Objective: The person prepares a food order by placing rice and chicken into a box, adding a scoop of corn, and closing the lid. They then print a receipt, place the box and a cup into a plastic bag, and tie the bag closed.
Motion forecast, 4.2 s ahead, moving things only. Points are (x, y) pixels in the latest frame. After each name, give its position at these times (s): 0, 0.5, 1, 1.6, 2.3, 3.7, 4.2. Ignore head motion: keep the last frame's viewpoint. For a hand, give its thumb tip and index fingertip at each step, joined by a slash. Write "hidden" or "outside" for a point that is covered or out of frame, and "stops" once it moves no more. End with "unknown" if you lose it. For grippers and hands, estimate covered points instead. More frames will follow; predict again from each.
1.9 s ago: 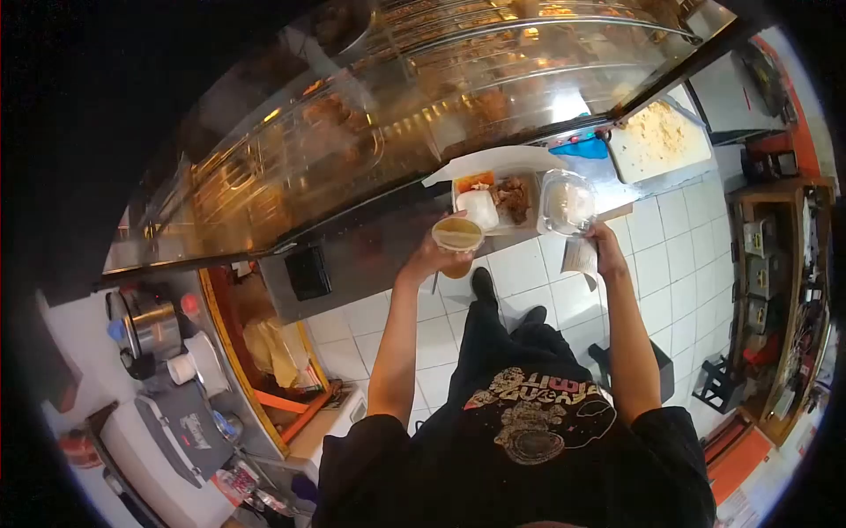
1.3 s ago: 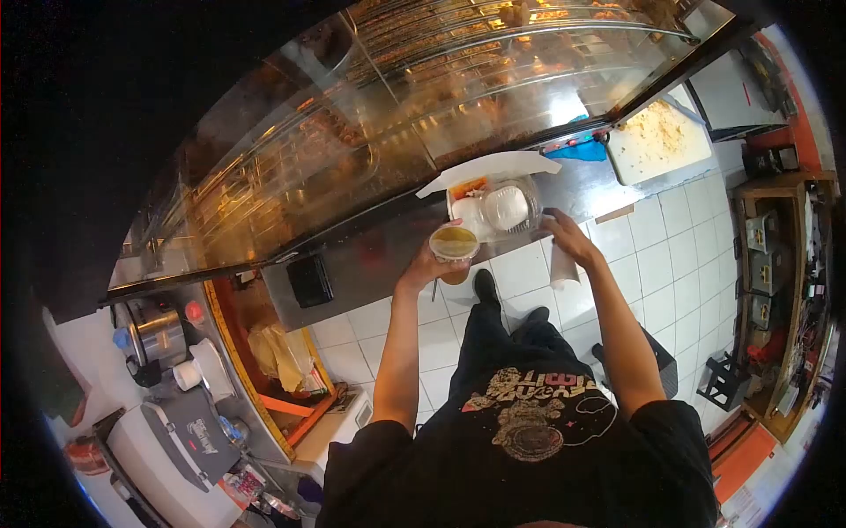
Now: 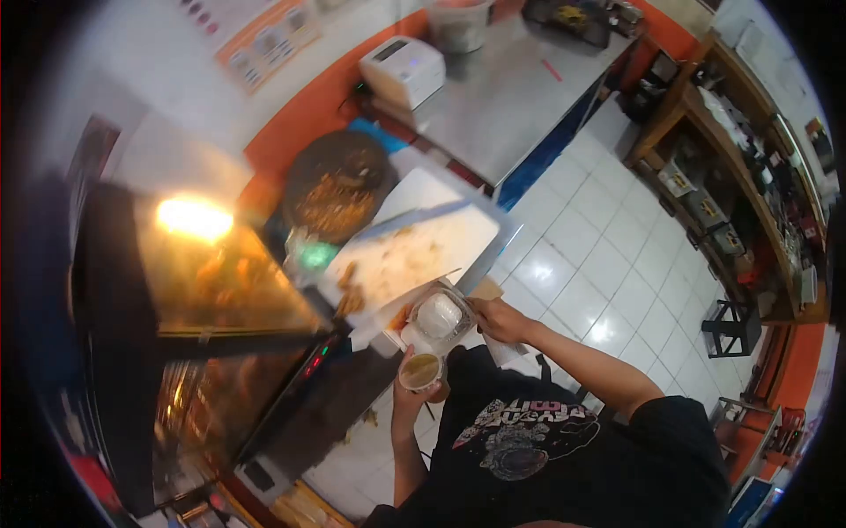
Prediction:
red cardboard meal box: (416, 321) (507, 104) (506, 84) stops
clear plastic rice container: (440, 317) (516, 109) (506, 95) stops
sealed plastic drink cup: (422, 374) (497, 140) (491, 141) (671, 71) (736, 133) stops
short white order receipt: (504, 348) (564, 145) (565, 128) (695, 117) (742, 168) (759, 146) (756, 135)
left hand: (440, 384)/(411, 348) (513, 141)/(492, 122) (499, 136)/(470, 121) (680, 82)/(673, 64) (738, 137)/(741, 129) (757, 142)/(756, 135) (755, 133)/(756, 133)
right hand: (474, 315)/(463, 302) (540, 115)/(529, 109) (549, 104)/(547, 98) (687, 101)/(685, 98) (745, 169)/(744, 169) (760, 151)/(761, 149) (765, 188)/(768, 191)

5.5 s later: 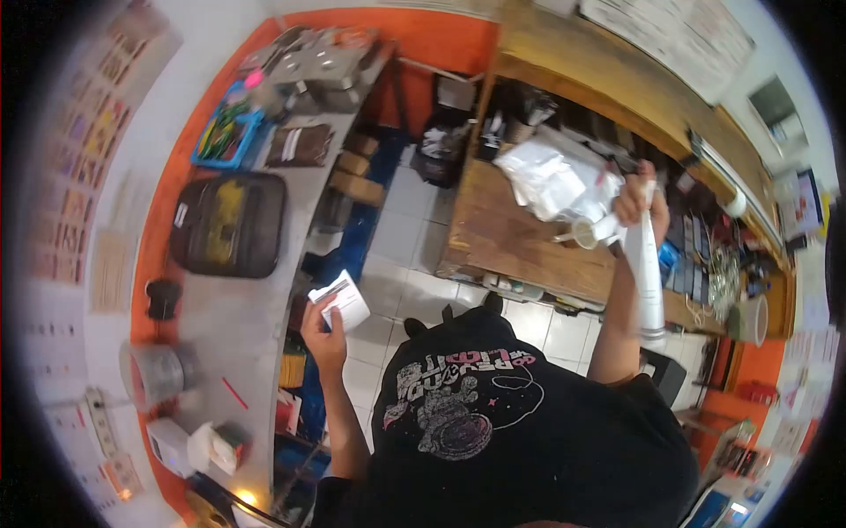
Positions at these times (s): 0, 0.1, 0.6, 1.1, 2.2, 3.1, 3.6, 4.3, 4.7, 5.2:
clear plastic rice container: (230, 441) (230, 441) (230, 441) (230, 441) (230, 441) (226, 444) (233, 446) (217, 409) (204, 368) (201, 369)
short white order receipt: (341, 301) (311, 323) (292, 358) (329, 284) (269, 351) (247, 422) (247, 432) (243, 426) stops
long white receipt strip: (644, 257) (552, 249) (355, 377) (411, 171) hidden hidden hidden hidden hidden hidden
left hand: (336, 310)/(335, 297) (307, 331)/(303, 319) (287, 364)/(277, 354) (323, 284)/(322, 279) (262, 352)/(256, 347) (212, 451)/(211, 460) (221, 450)/(218, 453) (208, 428)/(209, 420) (222, 473)/(222, 472) (224, 466)/(226, 464)
right hand: (657, 191)/(644, 161) (549, 187)/(525, 169) (373, 385)/(361, 357) (409, 155)/(406, 157) (262, 333)/(258, 325) (245, 418)/(233, 420) (242, 431)/(233, 423) (206, 415)/(213, 399) (195, 374)/(202, 362) (228, 389)/(228, 382)

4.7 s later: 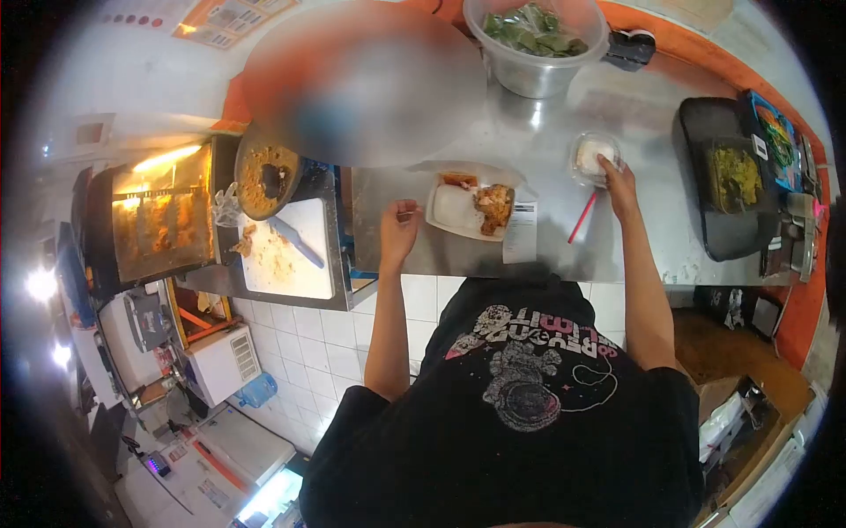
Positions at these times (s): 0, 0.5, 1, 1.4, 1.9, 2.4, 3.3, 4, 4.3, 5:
black mesh food cover: (727, 177) (727, 177) (727, 177) (727, 177) (727, 177) (727, 177) (727, 177) (794, 131) (760, 92) (760, 92)
metal serving scoop: hidden hidden hidden hidden hidden hidden hidden (786, 220) (731, 194) (752, 200)
left hand: (419, 208)/(415, 204) (424, 198)/(421, 195) (442, 202)/(440, 198) (383, 163)/(366, 133) (368, 138)/(363, 94) (375, 137)/(365, 93) (376, 177)/(372, 175) (549, 246)/(538, 224) (674, 254)/(671, 233) (732, 233)/(712, 197)
right hand: (601, 157)/(603, 155) (603, 225)/(607, 220) (533, 269)/(534, 243) (590, 302)/(594, 280) (596, 293)/(601, 276) (566, 280)/(570, 262) (691, 261)/(688, 255) (827, 205)/(819, 184) (744, 203)/(746, 205) (751, 210)/(752, 203)

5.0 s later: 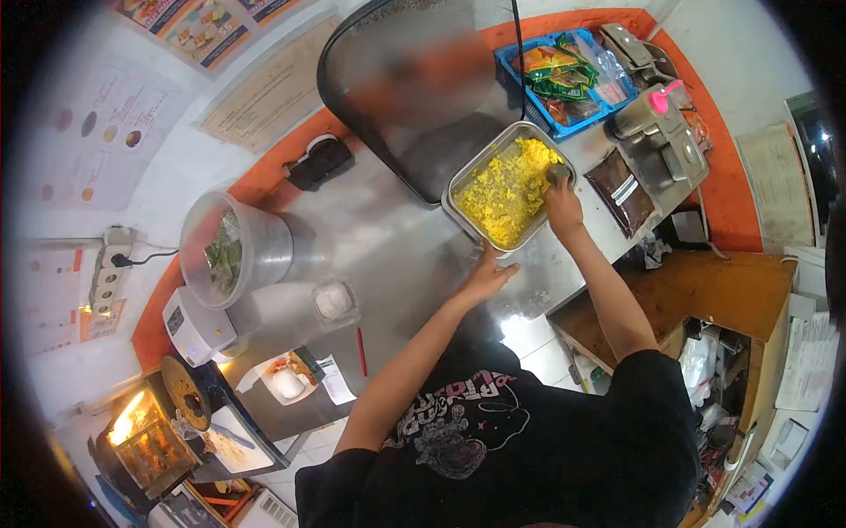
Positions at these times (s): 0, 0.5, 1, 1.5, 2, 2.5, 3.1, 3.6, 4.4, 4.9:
black mesh food cover: (416, 92) (416, 92) (416, 92) (416, 92) (416, 92) (416, 92) (416, 92) (416, 92) (461, 84) (520, 194)
metal serving scoop: (558, 177) (546, 166) (501, 212) (511, 227) (499, 215) (294, 367) (313, 355) (510, 217) stops
portion of yellow corn: hidden hidden hidden (503, 228) (490, 214) (292, 372) (301, 383) stops
left hand: (517, 266)/(482, 237) (519, 264)/(482, 232) (519, 261)/(481, 236) (517, 261)/(482, 231) (425, 347)/(425, 324) (388, 437)/(381, 421) (364, 424)/(354, 409) (219, 252)/(221, 249) (210, 270)/(202, 263) (238, 266)/(235, 264)
right hand: (555, 197)/(554, 186) (555, 191)/(550, 176) (522, 226)/(516, 221) (530, 226)/(525, 222) (522, 215)/(518, 214) (305, 367)/(294, 364) (331, 357)/(326, 354) (525, 222)/(524, 218) (486, 2)/(478, 3) (595, 263)/(586, 263)

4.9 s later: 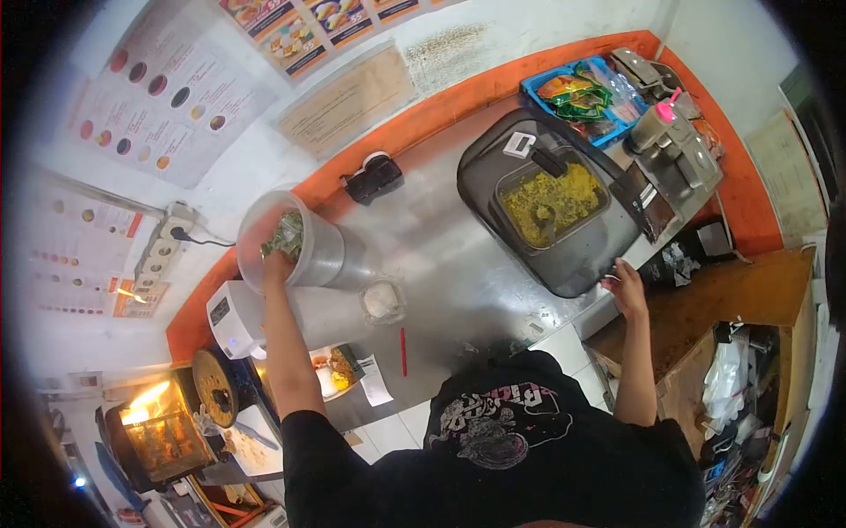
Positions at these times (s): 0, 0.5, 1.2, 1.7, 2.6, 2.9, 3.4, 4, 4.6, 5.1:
red cardboard meal box: (333, 371) (333, 371) (333, 371) (333, 371) (333, 371) (333, 371) (333, 371) (319, 380) (325, 379) (328, 377)
black mesh food cover: (550, 201) (537, 186) stops
red pen: (403, 351) (403, 351) (403, 351) (408, 360) (385, 384) (388, 388) (391, 398) (380, 348) stops
small packet of green leaves: hidden (288, 272) (322, 398) (322, 368) (322, 368) (322, 368) (322, 368) (322, 368) hidden hidden
left hand: (292, 262)/(288, 261) (275, 268)/(275, 270) (305, 401)/(305, 400) (342, 421)/(342, 415) (374, 416)/(381, 405) (374, 418)/(380, 405) (372, 422)/(377, 410) (293, 390)/(275, 368) (312, 403)/(292, 385) (323, 411)/(302, 386)
right hand: (620, 259)/(612, 261) (579, 275)/(580, 283) (432, 361)/(436, 358) (402, 365)/(399, 360) (368, 389)/(367, 387) (369, 394)/(368, 392) (372, 406)/(371, 404) (321, 371)/(301, 351) (335, 384)/(330, 358) (347, 400)/(331, 367)

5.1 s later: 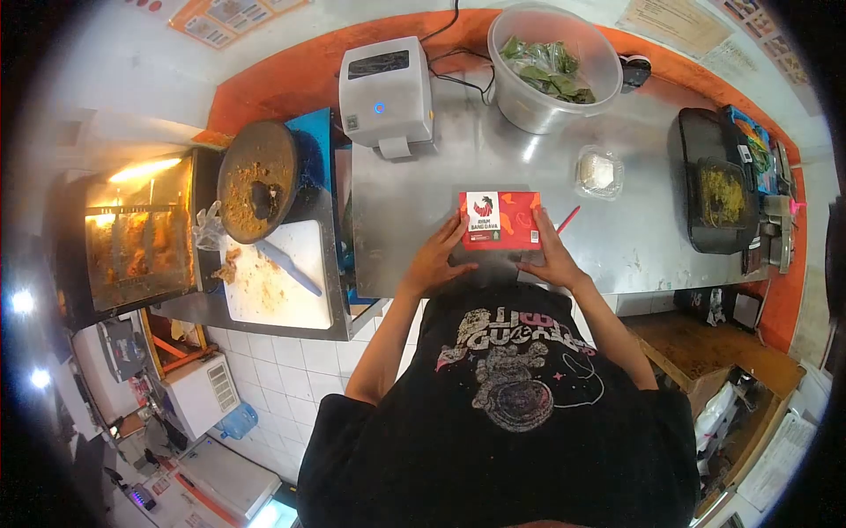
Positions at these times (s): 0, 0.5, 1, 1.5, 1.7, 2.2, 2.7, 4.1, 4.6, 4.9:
red cardboard meal box: (500, 220) (499, 208) (495, 207) (494, 203) stops
white sticker label: (394, 148) (394, 148) (394, 149) (395, 160) (395, 159) (401, 153) (401, 154) (510, 220) (507, 215) hidden
left hand: (475, 261)/(467, 216) (472, 237)/(474, 209) (398, 157)/(362, 146) (388, 171)/(386, 160) (391, 167)/(389, 157) (397, 153)/(396, 142) (394, 151)/(392, 148) (506, 223)/(500, 190) (511, 233)/(503, 190) (457, 188)/(431, 166)
right hand: (522, 259)/(535, 210) (526, 236)/(525, 206) (501, 209)/(500, 196) (404, 159)/(406, 162) (404, 145)/(404, 149) (408, 145)/(402, 145) (408, 147)/(405, 141) (510, 222)/(513, 233) (537, 214)/(543, 218) (571, 174)/(570, 180)

